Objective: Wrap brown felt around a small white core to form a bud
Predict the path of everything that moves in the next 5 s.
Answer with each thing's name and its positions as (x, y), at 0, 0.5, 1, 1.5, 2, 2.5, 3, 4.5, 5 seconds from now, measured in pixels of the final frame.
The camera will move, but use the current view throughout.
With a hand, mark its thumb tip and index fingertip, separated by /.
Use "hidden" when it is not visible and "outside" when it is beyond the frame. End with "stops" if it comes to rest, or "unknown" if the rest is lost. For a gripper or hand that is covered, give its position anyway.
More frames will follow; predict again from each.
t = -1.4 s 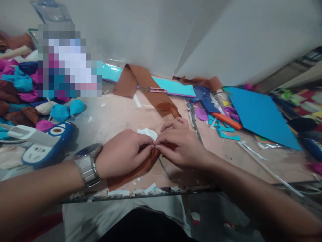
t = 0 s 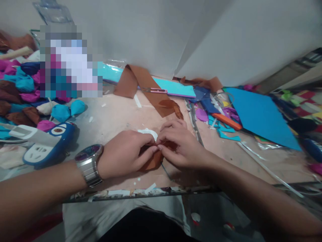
brown felt strip: (153, 161) (153, 163) (149, 167) (149, 166) (149, 165) (148, 170) (146, 169) (141, 168) (146, 164)
left hand: (157, 148)/(151, 152) (158, 150)/(150, 157) (155, 150)/(149, 160) (148, 153)/(151, 159) (150, 151)/(150, 159) (159, 154)/(146, 161) (156, 151)/(147, 160) (157, 147)/(148, 156) (154, 148)/(148, 155)
right hand: (160, 145)/(160, 146) (160, 147)/(159, 148) (162, 146)/(163, 149) (166, 145)/(166, 148) (166, 145)/(167, 148) (163, 147)/(164, 150) (159, 146)/(162, 149) (157, 146)/(154, 147) (158, 144)/(157, 146)

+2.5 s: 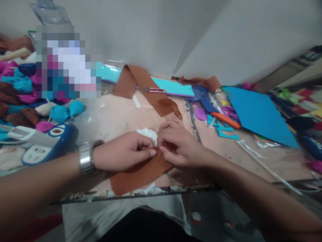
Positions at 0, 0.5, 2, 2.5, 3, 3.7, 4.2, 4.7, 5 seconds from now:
brown felt strip: (147, 169) (145, 168) (140, 168) (145, 164) (155, 158) (156, 158) (156, 159) (154, 160) (150, 161)
left hand: (158, 154)/(145, 161) (155, 150)/(146, 160) (155, 146)/(147, 156) (153, 147)/(147, 154) (152, 148)/(145, 153) (152, 147)/(148, 152) (150, 147)/(149, 152) (151, 149)/(148, 158) (144, 149)/(146, 158)
right hand: (162, 146)/(162, 150) (157, 146)/(160, 149) (156, 146)/(153, 147) (157, 144)/(156, 145) (159, 144)/(159, 148) stops

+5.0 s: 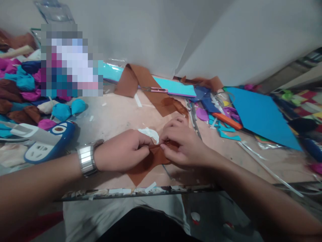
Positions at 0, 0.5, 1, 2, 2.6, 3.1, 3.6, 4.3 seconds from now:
brown felt strip: (152, 160) (151, 163) (145, 165) (147, 161) (153, 155) (155, 156) stops
left hand: (146, 149)/(148, 158) (153, 151)/(151, 159) (152, 150)/(152, 158) (156, 144)/(154, 149) (154, 144)/(149, 149) (150, 148)/(146, 153) (156, 146)/(151, 149) (154, 145)/(152, 147)

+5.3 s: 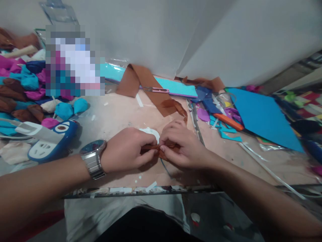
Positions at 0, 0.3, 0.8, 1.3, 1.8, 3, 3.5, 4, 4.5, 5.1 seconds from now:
brown felt strip: (160, 154) (161, 159) (157, 158) (152, 156) (152, 160) (151, 157) (152, 157) (151, 159) stops
left hand: (156, 151)/(150, 154) (159, 150)/(154, 156) (159, 148)/(152, 157) (157, 145)/(153, 155) (156, 147)/(150, 155) (158, 145)/(155, 154) (156, 145)/(152, 155) (158, 146)/(153, 157) (158, 144)/(157, 155) (160, 142)/(154, 154)
right hand: (163, 146)/(163, 148) (163, 148)/(164, 151) (164, 146)/(164, 149) (163, 143)/(164, 145) (163, 141)/(160, 145) (161, 141)/(158, 140) (161, 141)/(159, 142) stops

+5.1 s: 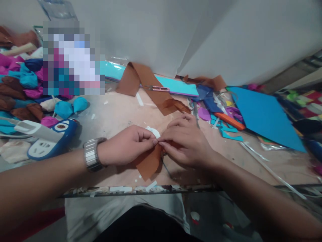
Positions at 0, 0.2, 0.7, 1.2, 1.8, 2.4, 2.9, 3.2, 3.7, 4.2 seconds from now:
brown felt strip: (151, 160) (151, 159) (157, 152) (156, 152) (158, 155) (159, 155) (153, 154) (153, 156) (155, 152) (155, 153)
left hand: (160, 141)/(154, 153) (159, 142)/(155, 153) (153, 147)/(146, 154) (157, 144)/(152, 149) (157, 148)/(153, 154) (160, 148)/(154, 156) (156, 143)/(153, 150) (157, 143)/(156, 149) (158, 143)/(153, 153) (162, 143)/(155, 154)
right hand: (163, 140)/(160, 142) (162, 140)/(160, 143) (163, 142)/(164, 146) (163, 141)/(163, 144) (163, 144)/(163, 146) (164, 146)/(165, 148) (166, 136)/(161, 135) (162, 140)/(158, 140) (165, 140)/(165, 143) (162, 143)/(163, 142)

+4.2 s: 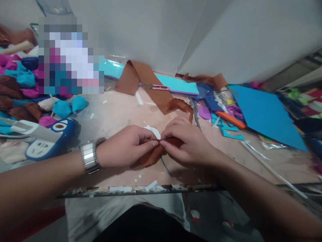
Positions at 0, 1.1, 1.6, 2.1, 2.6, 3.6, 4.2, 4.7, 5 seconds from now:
brown felt strip: (155, 153) (154, 156) (153, 154) (167, 144) (167, 142) (167, 143) (164, 139) stops
left hand: (161, 143)/(154, 153) (163, 142)/(154, 154) (161, 142)/(157, 149) (156, 143)/(146, 151) (154, 141)/(149, 146) (157, 141)/(150, 148) (156, 140)/(156, 141) (158, 140)/(157, 141) (157, 141)/(154, 143)
right hand: (162, 142)/(163, 142) (164, 143)/(158, 144) (161, 141)/(158, 141) (163, 141)/(162, 142) (162, 140)/(161, 140) (163, 141)/(163, 142) (161, 140)/(158, 136) (163, 138)/(160, 137) (163, 140)/(161, 141)

